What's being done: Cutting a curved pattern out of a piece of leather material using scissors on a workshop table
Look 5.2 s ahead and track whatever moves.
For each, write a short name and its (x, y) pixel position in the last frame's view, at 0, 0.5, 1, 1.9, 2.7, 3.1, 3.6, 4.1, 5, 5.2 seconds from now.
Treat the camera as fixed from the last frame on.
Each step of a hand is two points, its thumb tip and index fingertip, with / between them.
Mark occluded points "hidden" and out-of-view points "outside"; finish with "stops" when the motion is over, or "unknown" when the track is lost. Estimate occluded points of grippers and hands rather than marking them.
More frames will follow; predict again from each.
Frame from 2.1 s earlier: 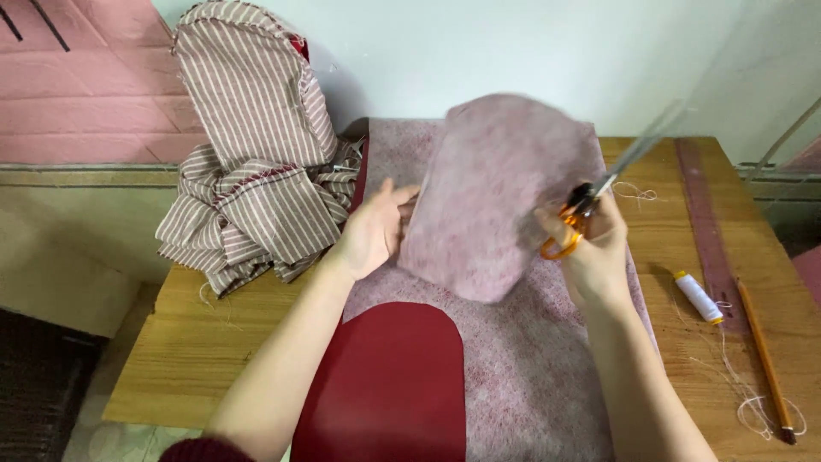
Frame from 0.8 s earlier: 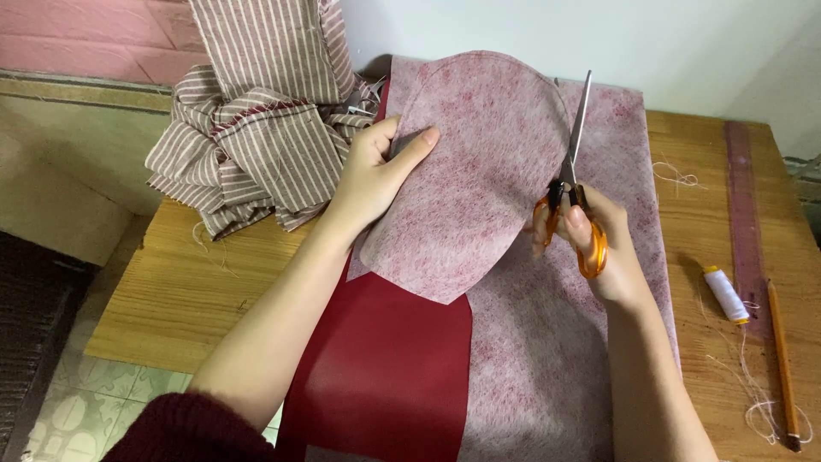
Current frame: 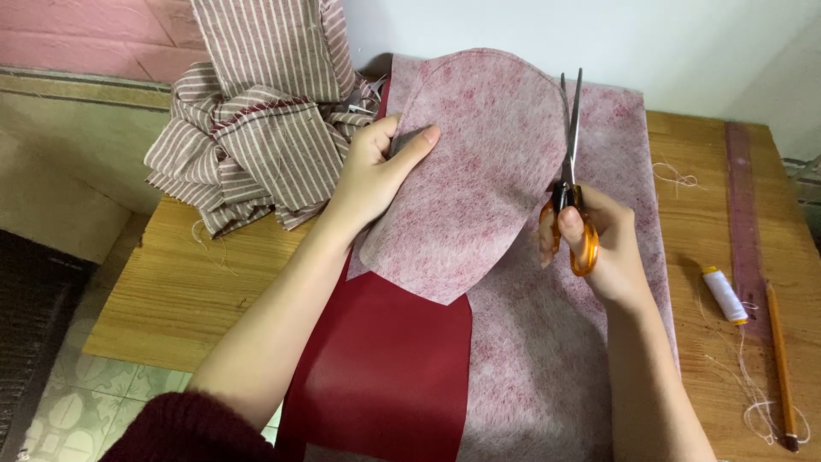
left hand: (452, 122)/(430, 151) (446, 124)/(427, 152) (445, 134)/(426, 159) (448, 126)/(427, 153) (430, 134)/(416, 153) (428, 134)/(411, 156) (439, 133)/(425, 154) (433, 135)/(422, 153) stops
right hand: (561, 205)/(545, 222) (573, 209)/(545, 223) (564, 208)/(549, 231) (564, 203)/(544, 225) (554, 206)/(533, 208) (562, 209)/(529, 201) (574, 207)/(540, 224) (565, 202)/(545, 232) (558, 206)/(531, 208) (555, 206)/(531, 203)

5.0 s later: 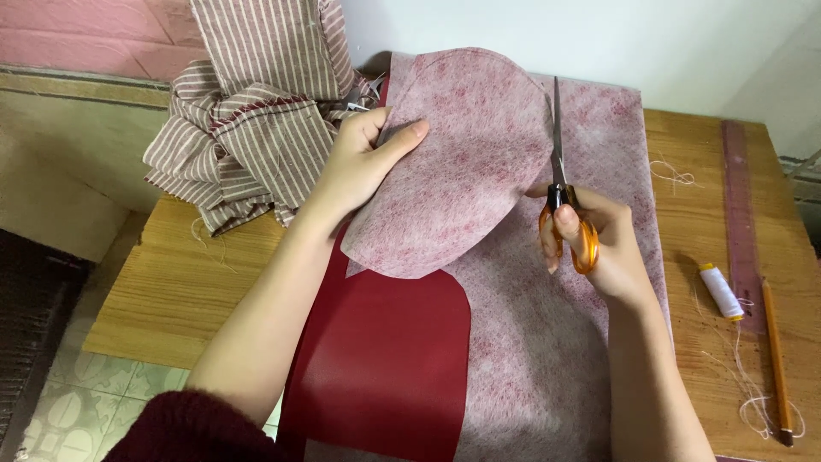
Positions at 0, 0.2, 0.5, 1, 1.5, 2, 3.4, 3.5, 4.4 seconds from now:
left hand: (424, 133)/(414, 150) (425, 133)/(416, 148) (423, 130)/(415, 148) (428, 126)/(423, 139) (416, 130)/(415, 135) (420, 135)/(409, 151) (447, 133)/(428, 153) (448, 131)/(430, 152) (431, 134)/(423, 145)
right hand: (556, 203)/(529, 206) (553, 204)/(529, 201) (551, 204)/(527, 202) (547, 210)/(529, 203) (546, 216)/(529, 206) (572, 210)/(530, 207) (576, 199)/(535, 201) (575, 198)/(535, 202) (560, 205)/(534, 203)

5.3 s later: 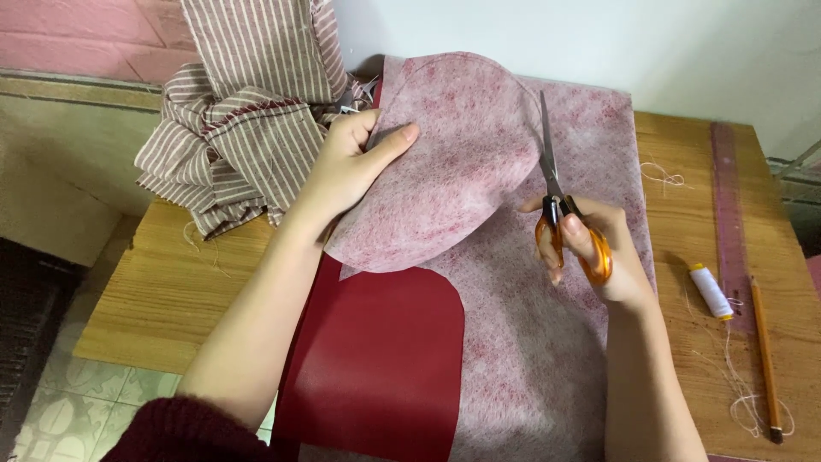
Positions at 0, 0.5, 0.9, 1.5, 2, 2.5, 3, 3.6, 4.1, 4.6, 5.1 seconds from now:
orange-handled scissors: (553, 186) (557, 187) (565, 181) (562, 180) (558, 181) (555, 183) (551, 186) (548, 192) (544, 197) (543, 202) (550, 198)
curved leather piece with pink backing: (439, 162) (440, 161) (452, 174) (453, 174) (447, 173) (441, 173) (436, 172) (429, 174) (421, 175) (415, 180) (432, 196)
left hand: (419, 136)/(408, 152) (419, 132)/(408, 152) (427, 146)/(412, 162) (440, 141)/(423, 158) (433, 141)/(419, 154) (422, 147)/(411, 161) (416, 146)/(406, 160) (404, 144)/(398, 159) (387, 145)/(385, 152) (388, 149)/(376, 166) (421, 167)/(395, 186)
right hand: (564, 212)/(525, 211) (576, 214)/(529, 213) (580, 208)/(534, 203) (567, 205)/(533, 208) (561, 205)/(532, 209) (555, 209)/(532, 219) (549, 217)/(529, 216) (545, 225)/(529, 221) (539, 231)/(530, 235) (546, 237)/(528, 234) (566, 224)/(540, 246)

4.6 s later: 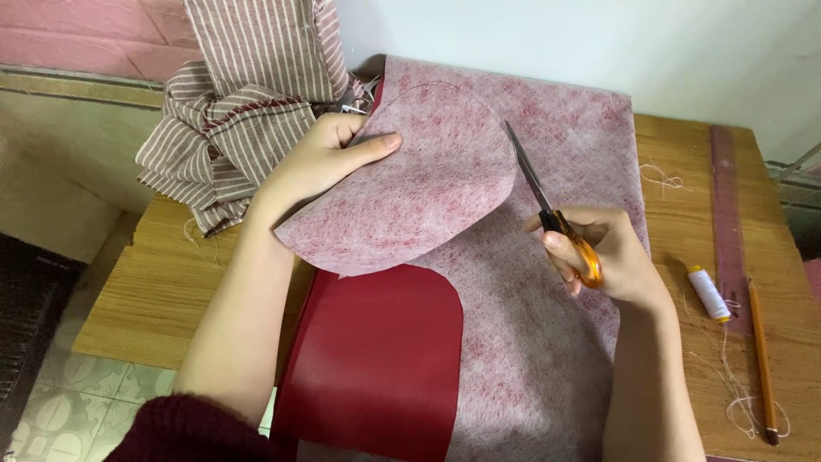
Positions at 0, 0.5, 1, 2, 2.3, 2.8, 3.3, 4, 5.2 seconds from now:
curved leather piece with pink backing: (416, 180) (432, 195) (427, 192) (424, 192) (421, 192) (416, 192) (414, 191) (411, 192) (418, 214)
left hand: (389, 148)/(377, 165) (422, 166)/(395, 185) (411, 158)/(390, 180) (409, 158)/(393, 176) (409, 157)/(395, 177) (409, 158)/(392, 181) (409, 159)/(393, 181) (403, 160)/(384, 186) (419, 184)/(386, 201)
right hand: (545, 237)/(527, 234) (565, 224)/(539, 246) (556, 230)/(537, 253) (545, 226)/(541, 257) (542, 230)/(539, 259) (537, 235)/(537, 263) (537, 235)/(538, 265) (532, 242)/(538, 267) (543, 237)/(540, 265)

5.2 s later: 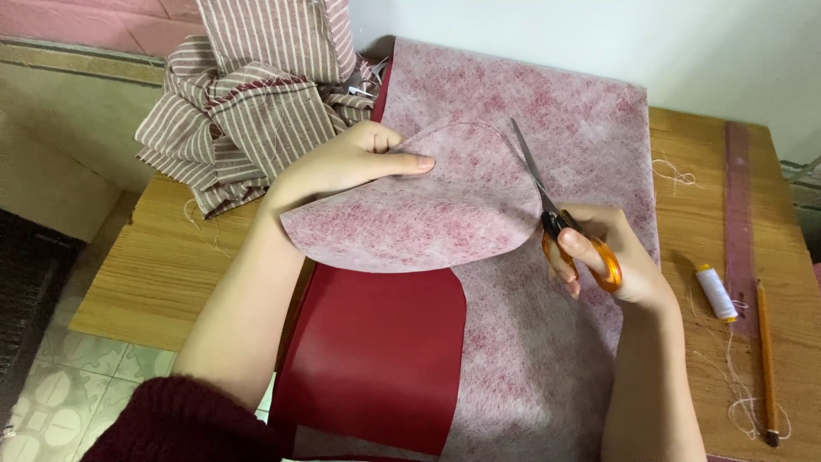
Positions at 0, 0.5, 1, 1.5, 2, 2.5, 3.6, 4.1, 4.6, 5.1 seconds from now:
orange-handled scissors: (546, 204) (542, 205) (538, 211) (536, 213) (533, 214) (529, 218) (591, 173) (620, 178) stops
curved leather piece with pink backing: (426, 201) (423, 200) (415, 204) (413, 208) (418, 217) (413, 220) (480, 131) (495, 135) stops
left hand: (428, 170)/(393, 187) (423, 167)/(387, 183) (418, 173)/(374, 178) (418, 179)/(373, 180) (427, 190)/(384, 192) (424, 190)/(384, 195) (453, 125)/(435, 139) (461, 127)/(462, 119) (454, 130)/(453, 118) (452, 129)/(453, 116)
right hand: (554, 229)/(549, 257) (546, 232)/(546, 259) (542, 245)/(543, 261) (545, 245)/(535, 261) (538, 247)/(562, 273) (534, 254)/(550, 272) (530, 209)/(561, 177) (540, 188)/(586, 186) stops

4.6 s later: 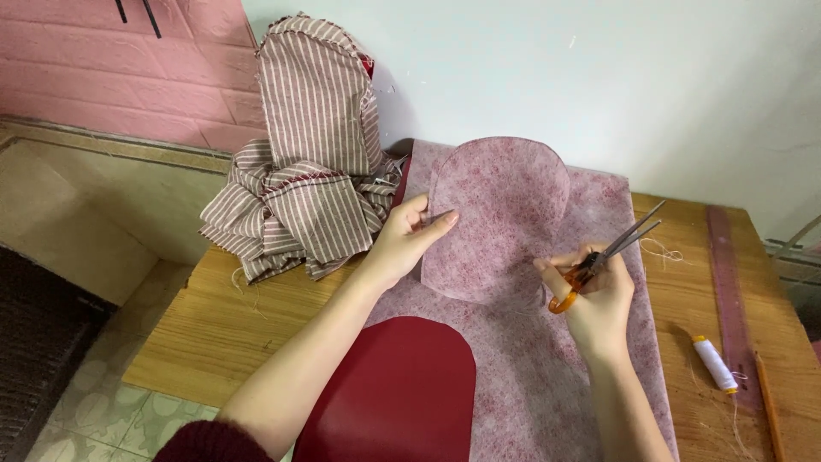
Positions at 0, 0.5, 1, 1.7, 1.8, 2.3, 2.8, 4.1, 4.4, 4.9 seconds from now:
orange-handled scissors: (602, 257) (599, 259) (599, 259) (620, 253) (645, 255) (580, 271) (653, 272) (629, 260) (617, 261) (557, 246)
curved leather piece with pink backing: (494, 218) (493, 219) (491, 220) (488, 229) (476, 262) (449, 345) (517, 252) (499, 243) (463, 211) (434, 180)
left hand: (459, 215)/(459, 206) (459, 215)/(459, 204) (456, 215)/(457, 205) (458, 222)/(460, 212) (449, 241)/(453, 230) (462, 307)/(468, 301) (461, 234)/(479, 221) (498, 269)/(492, 247) (483, 251)/(481, 245) (467, 221)/(472, 214)
right hand: (537, 263)/(575, 261) (536, 264)/(573, 264) (537, 266)/(574, 265) (568, 251)/(591, 255) (600, 245)/(601, 249) (522, 306)/(558, 289) (589, 249)/(617, 269) (560, 252)/(599, 265) (583, 237)/(596, 246) (550, 256)/(538, 241)

